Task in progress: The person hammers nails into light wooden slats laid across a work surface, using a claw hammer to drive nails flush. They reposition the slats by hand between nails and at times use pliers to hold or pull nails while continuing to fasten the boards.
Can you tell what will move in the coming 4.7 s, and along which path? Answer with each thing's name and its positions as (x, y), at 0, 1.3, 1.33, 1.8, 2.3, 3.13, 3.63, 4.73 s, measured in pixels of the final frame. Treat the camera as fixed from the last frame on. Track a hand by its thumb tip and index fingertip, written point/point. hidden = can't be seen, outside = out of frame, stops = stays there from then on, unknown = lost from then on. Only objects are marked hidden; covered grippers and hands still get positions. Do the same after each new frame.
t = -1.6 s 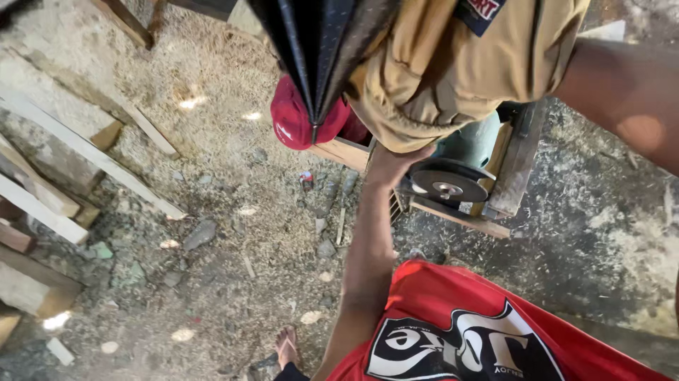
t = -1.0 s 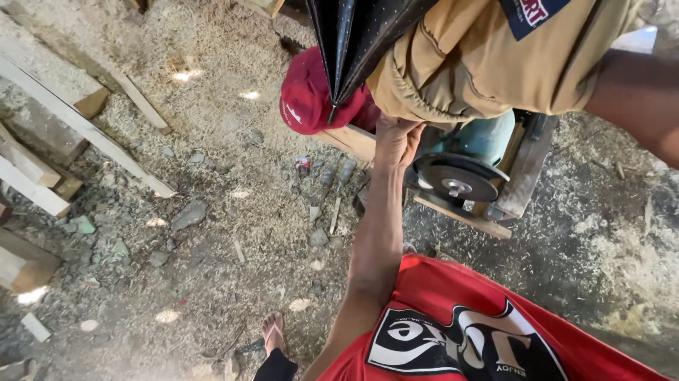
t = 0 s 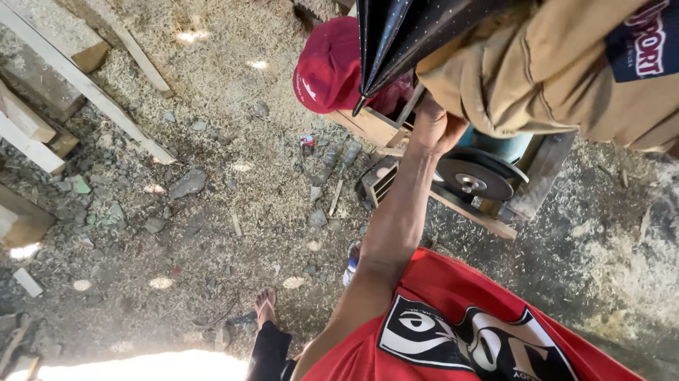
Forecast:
tan backpack: (552, 69) (541, 47) (539, 47) (633, 38) (601, 64) (621, 56) (632, 51) hidden
pliers with blue-black handles: hidden hidden hidden hidden outside outside outside (111, 110)
left hand: (458, 87)/(467, 64) (425, 102)/(438, 79) (423, 103)/(436, 80) (476, 190)/(459, 170) (634, 9)/outside unknown

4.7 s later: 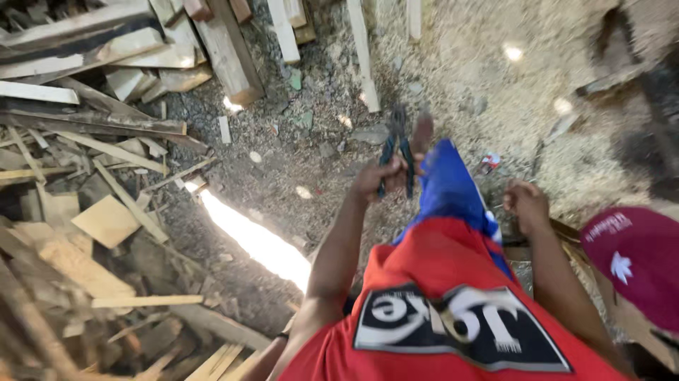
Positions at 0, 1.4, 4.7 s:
pliers with blue-black handles: (397, 150) outside outside
left hand: (399, 158)/(406, 162) outside outside
right hand: (504, 183)/(503, 177) outside unknown

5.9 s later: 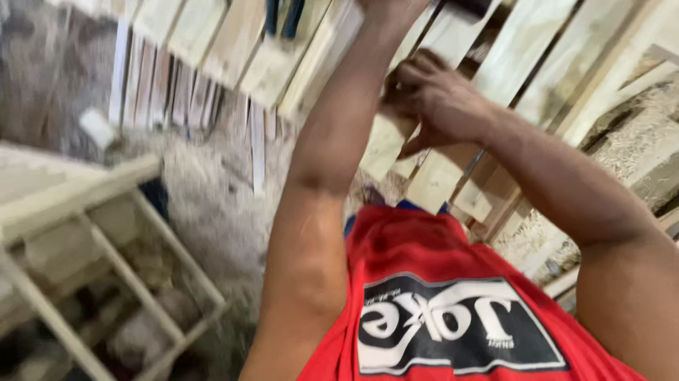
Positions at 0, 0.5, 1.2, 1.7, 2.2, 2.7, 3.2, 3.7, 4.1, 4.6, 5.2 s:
claw hammer: (467, 6) (288, 141) (333, 209) (351, 164) (348, 173) (345, 166) (341, 162) (340, 160) (341, 161) (343, 154) (334, 213)
left hand: (387, 13)/(377, 5) (300, 66)/(283, 52) (360, 216)/(355, 217) (388, 166)/(372, 169) (388, 175)/(376, 181) (382, 167)/(369, 172) (378, 162)/(366, 169) (379, 161)/(367, 167) (380, 163)/(369, 170) (380, 158)/(369, 164) (357, 205)/(357, 209)
right hand: (409, 160)/(377, 109) (416, 145)/(383, 94) (426, 147)/(384, 98) (428, 145)/(388, 97) (428, 145)/(380, 112) (422, 134)/(376, 100) (416, 129)/(365, 106) (415, 124)/(366, 102) (417, 129)/(369, 104) (417, 126)/(369, 103) (426, 121)/(374, 96)

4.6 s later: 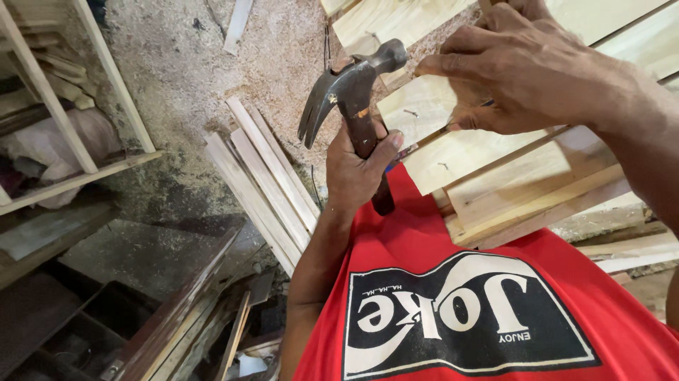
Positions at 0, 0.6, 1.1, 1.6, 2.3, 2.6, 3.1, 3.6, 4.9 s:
claw hammer: (359, 110) (317, 163) (349, 157) (343, 161) (380, 150) (377, 150) (384, 151) (361, 142) (283, 17)
light wooden slat: (439, 97) (440, 98) (440, 96) (441, 98) (443, 96) (440, 94) (441, 93) (432, 86) (424, 57)
left hand: (396, 136)/(381, 136) (345, 167)/(342, 169) (373, 161)/(370, 170) (368, 163)/(364, 171) (380, 173)/(352, 135) (382, 169)/(364, 148) (378, 180)/(362, 153) (365, 174)/(353, 153) (321, 110)/(302, 88)
right hand: (455, 126)/(420, 69) (467, 125)/(430, 62) (466, 124)/(432, 59) (465, 128)/(431, 60) (463, 126)/(436, 66) (456, 126)/(431, 64) (455, 125)/(424, 65) (451, 117)/(419, 57) (431, 87)/(408, 26)

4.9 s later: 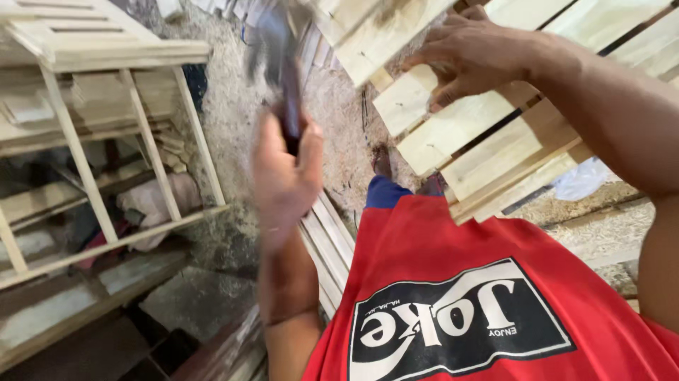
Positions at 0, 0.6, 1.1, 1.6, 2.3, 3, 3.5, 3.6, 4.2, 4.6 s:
pliers with blue-black handles: hidden hidden outside outside (352, 132) (350, 125) (360, 119) stops
claw hammer: (284, 64) outside hidden hidden hidden hidden outside outside outside hidden
light wooden slat: (422, 89) (410, 47) (417, 54) (408, 56) (408, 61) (406, 63) (414, 57) (412, 58) (412, 59) (416, 65)
left hand: (313, 128)/(298, 112) outside outside outside (319, 157)/(337, 153) (314, 154)/(334, 147) (335, 124)/(335, 149) (333, 120)/(335, 146) (336, 123)/(337, 150) (338, 120)/(347, 141)
right hand: (433, 114)/(403, 66) (422, 84)/(418, 18) (417, 98)/(419, 25) (418, 92)/(415, 21) (413, 104)/(413, 25) (411, 106)/(412, 29) (404, 105)/(407, 27) (405, 105)/(407, 27) (407, 106)/(409, 28) (414, 106)/(414, 27)

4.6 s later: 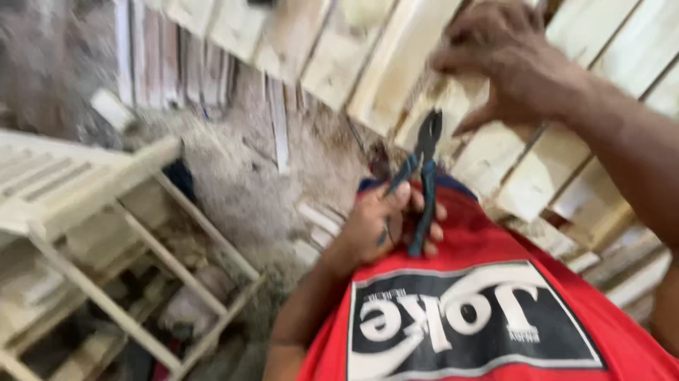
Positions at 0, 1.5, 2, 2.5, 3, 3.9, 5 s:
claw hammer: hidden (256, 67) (334, 166) (351, 181) (382, 184) (379, 205) (397, 159)
light wooden slat: (451, 97) (451, 110) (450, 110) (451, 113) (451, 111) (432, 97) (430, 84)
left hand: (401, 183)/(419, 198) outside (362, 180)/(353, 178) (373, 197)/(364, 192) (386, 205)/(376, 187) (382, 201)/(373, 180) (387, 185)/(373, 167)
right hand: (462, 135)/(435, 64) (471, 137)/(442, 70) (476, 136)/(452, 72) (469, 137)/(447, 71) (467, 133)/(444, 73) (445, 120)/(422, 64) (443, 107)/(415, 58)

